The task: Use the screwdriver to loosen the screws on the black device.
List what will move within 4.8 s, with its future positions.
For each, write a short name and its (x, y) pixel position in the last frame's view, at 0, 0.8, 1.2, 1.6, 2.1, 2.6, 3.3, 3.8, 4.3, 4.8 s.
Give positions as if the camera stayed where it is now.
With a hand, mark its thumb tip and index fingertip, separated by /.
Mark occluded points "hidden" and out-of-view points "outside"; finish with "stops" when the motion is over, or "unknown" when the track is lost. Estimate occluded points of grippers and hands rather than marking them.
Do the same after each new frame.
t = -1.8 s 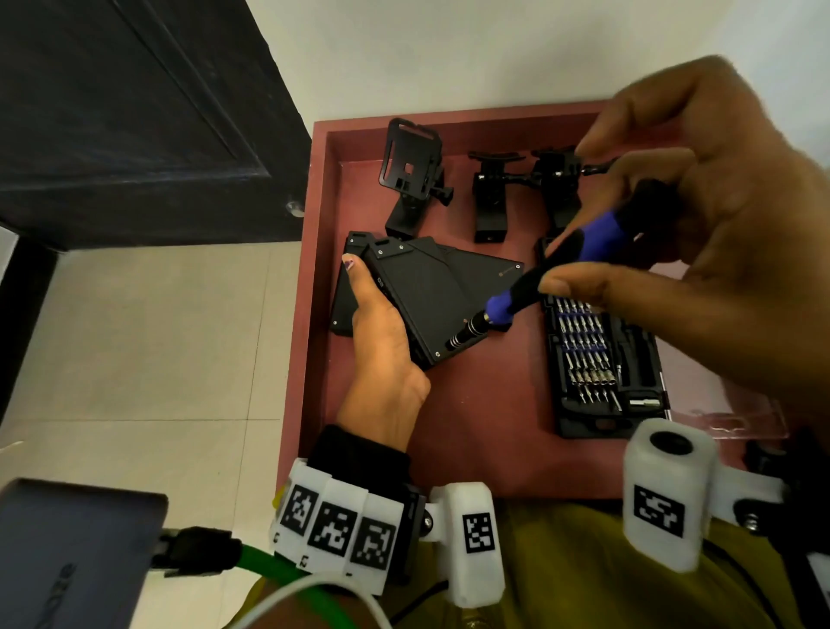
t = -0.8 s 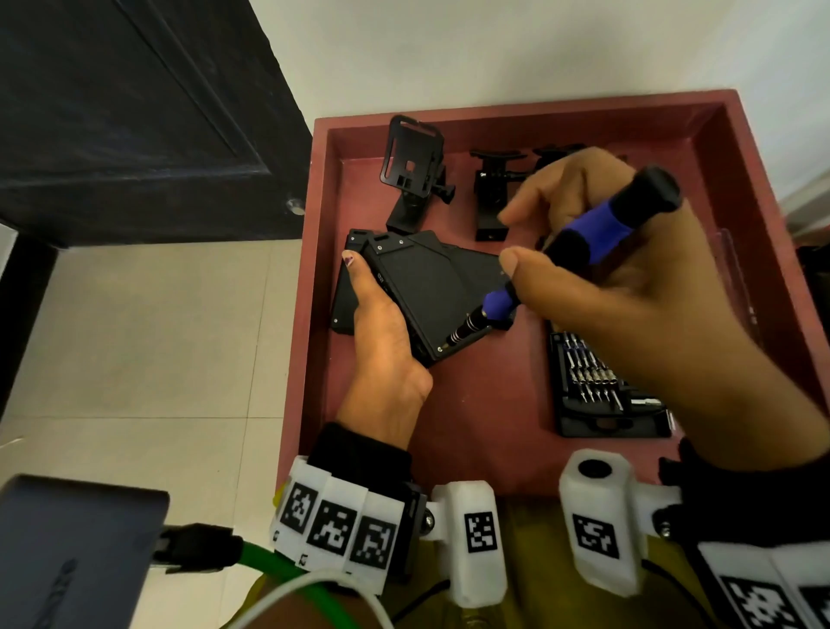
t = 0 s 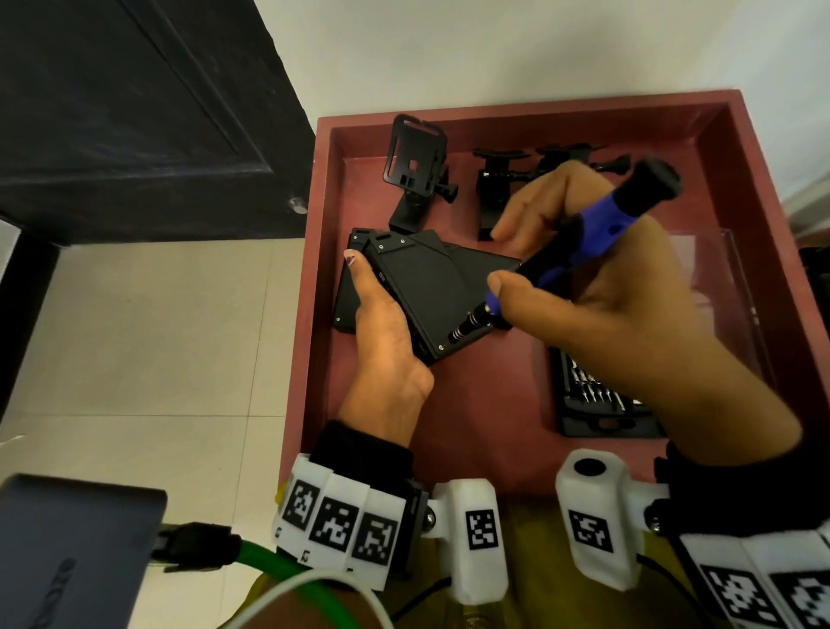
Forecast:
blue and black screwdriver: (560, 252) (553, 248) (551, 249) (542, 238) (561, 267) (566, 256) (558, 247) (552, 262) (560, 259) (559, 269)
left hand: (359, 246)/(416, 250) (359, 247)/(426, 255) (358, 243)/(433, 254) (354, 246)/(421, 256) (359, 246)/(429, 262) (355, 245)/(421, 254) (354, 243)/(417, 254) (352, 246)/(421, 253) (351, 245)/(417, 254) (358, 238)/(429, 260)
right hand: (488, 270)/(526, 260) (463, 275)/(505, 244) (458, 289)/(468, 264) (510, 289)/(499, 241) (464, 285)/(487, 267) (481, 283)/(543, 285) (493, 288)/(525, 246) (469, 307)/(489, 286) (469, 283)/(549, 297) (439, 309)/(470, 286)

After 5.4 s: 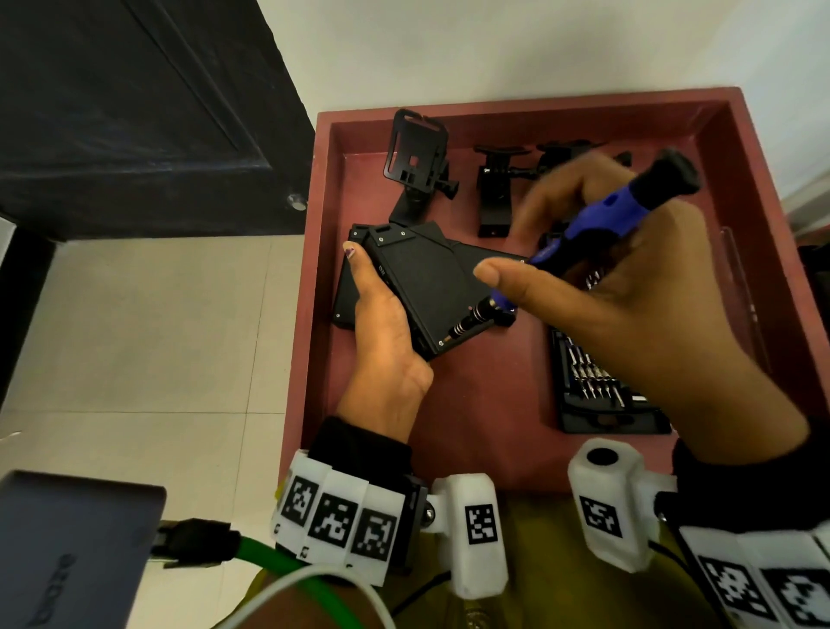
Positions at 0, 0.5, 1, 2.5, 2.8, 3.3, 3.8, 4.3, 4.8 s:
blue and black screwdriver: (568, 249) (559, 251) (585, 255) (661, 217) (658, 216) (632, 201) (601, 201) (614, 204) (622, 217)
left hand: (357, 239)/(421, 246) (354, 236)/(418, 250) (353, 239)/(415, 244) (349, 236)/(433, 237) (350, 235)/(437, 235) (348, 234)/(432, 235) stops
right hand: (483, 260)/(532, 241) (490, 314)/(505, 293) (489, 244)/(553, 308) (594, 234)/(621, 212) (574, 241)/(618, 216) (536, 242)/(572, 187) (533, 249)/(567, 200) (517, 249)/(552, 221) (542, 257)/(582, 236)

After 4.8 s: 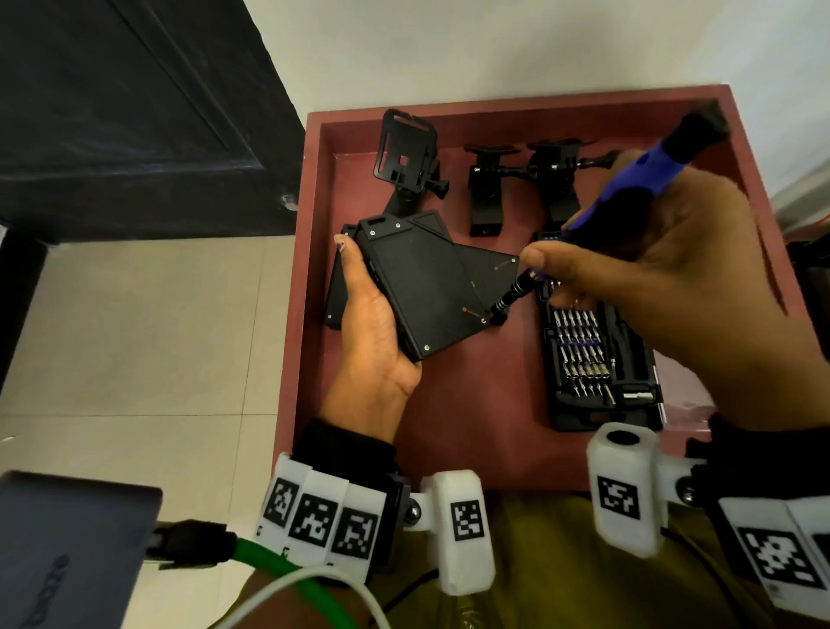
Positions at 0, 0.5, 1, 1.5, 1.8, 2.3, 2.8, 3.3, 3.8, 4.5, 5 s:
blue and black screwdriver: (606, 215) (595, 207) (616, 228) (590, 206) (607, 218) (608, 219) (609, 227) (606, 218) (618, 236) (597, 218) (615, 228)
right hand: (527, 256)/(568, 235) (516, 265)/(528, 236) (514, 241)/(588, 249) (529, 267)/(537, 231) (515, 248)/(563, 213) (512, 244)/(540, 231) (511, 250)/(583, 252) (511, 252)/(531, 241) (525, 232)/(585, 255) (534, 270)/(562, 236) (535, 240)/(573, 231)

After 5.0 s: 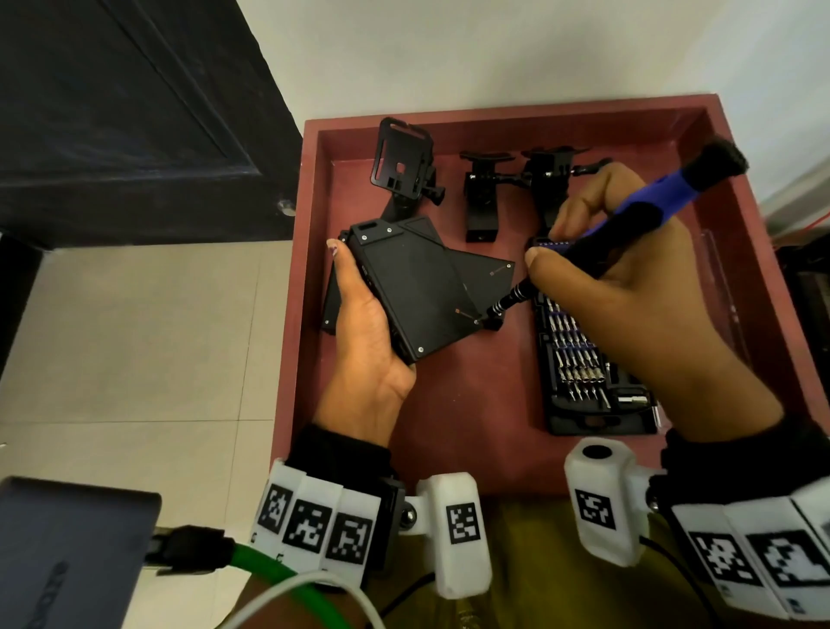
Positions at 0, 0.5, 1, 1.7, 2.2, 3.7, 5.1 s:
blue and black screwdriver: (608, 236) (586, 224) (599, 240) (604, 235) (596, 234) (606, 217) (600, 226)
right hand: (530, 247)/(567, 239) (526, 267)/(537, 241) (520, 250)/(590, 261) (510, 252)/(541, 252) (521, 255)/(567, 262) (529, 216)/(554, 236) (535, 259)/(539, 254)

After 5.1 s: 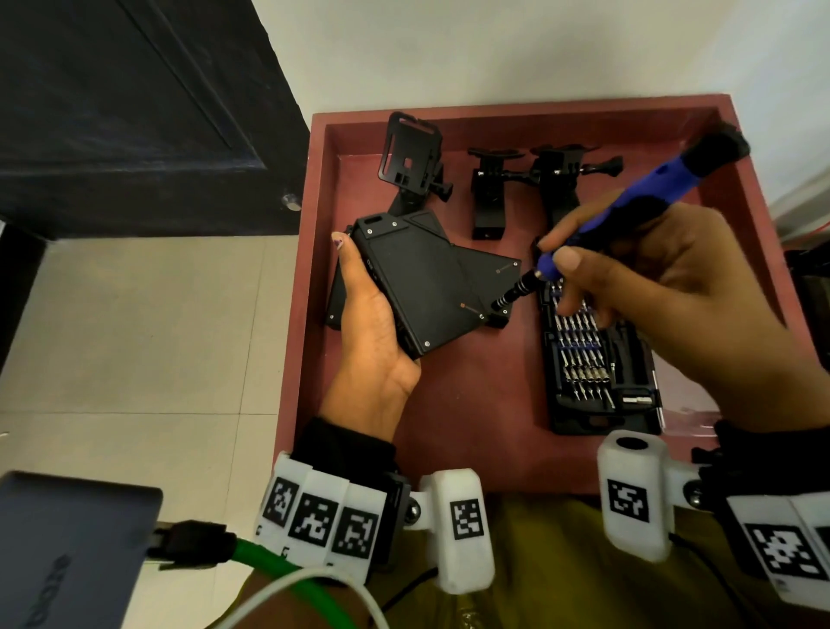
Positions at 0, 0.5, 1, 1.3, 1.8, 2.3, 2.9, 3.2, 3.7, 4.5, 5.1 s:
blue and black screwdriver: (612, 223) (596, 246) (545, 290) (545, 290) (541, 291) (500, 304) (508, 297) (509, 294) (505, 300) (522, 294) (530, 303)
flat black device with sticker: (420, 281) (421, 279) (417, 274) (416, 274) (415, 274) (412, 274) (427, 275) (427, 275) (434, 279) (443, 259) (445, 258)
left hand: (342, 231)/(418, 229) (343, 233)/(422, 232) (337, 233)/(422, 234) (338, 235)/(424, 233) (333, 233)/(418, 228) (330, 236)/(418, 232) (399, 219)/(442, 237) (377, 217)/(425, 231) (408, 202)/(430, 231) (369, 221)/(443, 235) (394, 230)/(469, 240)
right hand: (546, 256)/(550, 251) (543, 253)/(542, 265) (479, 309)/(525, 300) (482, 312)/(522, 301) (478, 306)/(513, 299) (420, 346)/(457, 281) (432, 357)/(476, 281) (428, 361)/(478, 284) (428, 366)/(480, 301) (445, 329)/(465, 277) (494, 269)/(490, 313)

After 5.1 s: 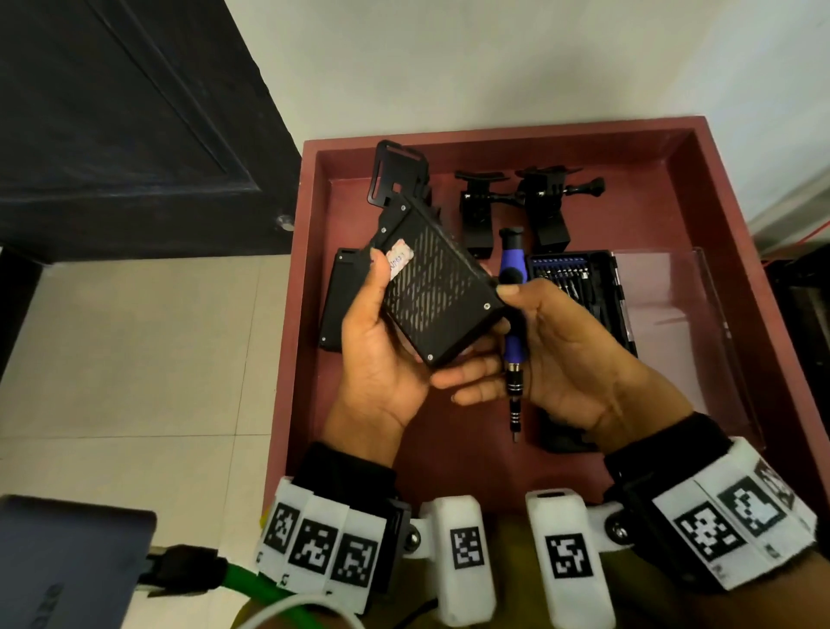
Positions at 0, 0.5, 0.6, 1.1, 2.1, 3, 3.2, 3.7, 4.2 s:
blue and black screwdriver: (514, 327) (685, 224) (674, 208) (627, 241) (610, 239) (605, 245) (609, 232) (589, 249) (576, 228)
flat black device with sticker: (432, 283) (440, 303) (448, 310) (451, 312) (453, 315) (452, 311) (456, 315) (449, 314) (448, 315)
left hand: (382, 256)/(456, 263) (389, 245)/(436, 255) (399, 239)/(434, 257) (401, 238)/(427, 258) (414, 243)/(440, 258) (417, 250)/(436, 252) (425, 251)/(445, 256) (412, 252)/(434, 260) (411, 247)/(418, 253)
right hand: (479, 294)/(476, 337) (682, 193)/(654, 213) (681, 178)/(659, 195) (591, 216)/(599, 226) (559, 224)/(600, 191) (558, 208)/(602, 225) (553, 208)/(606, 191) (547, 217)/(590, 241) (537, 248)/(564, 217)

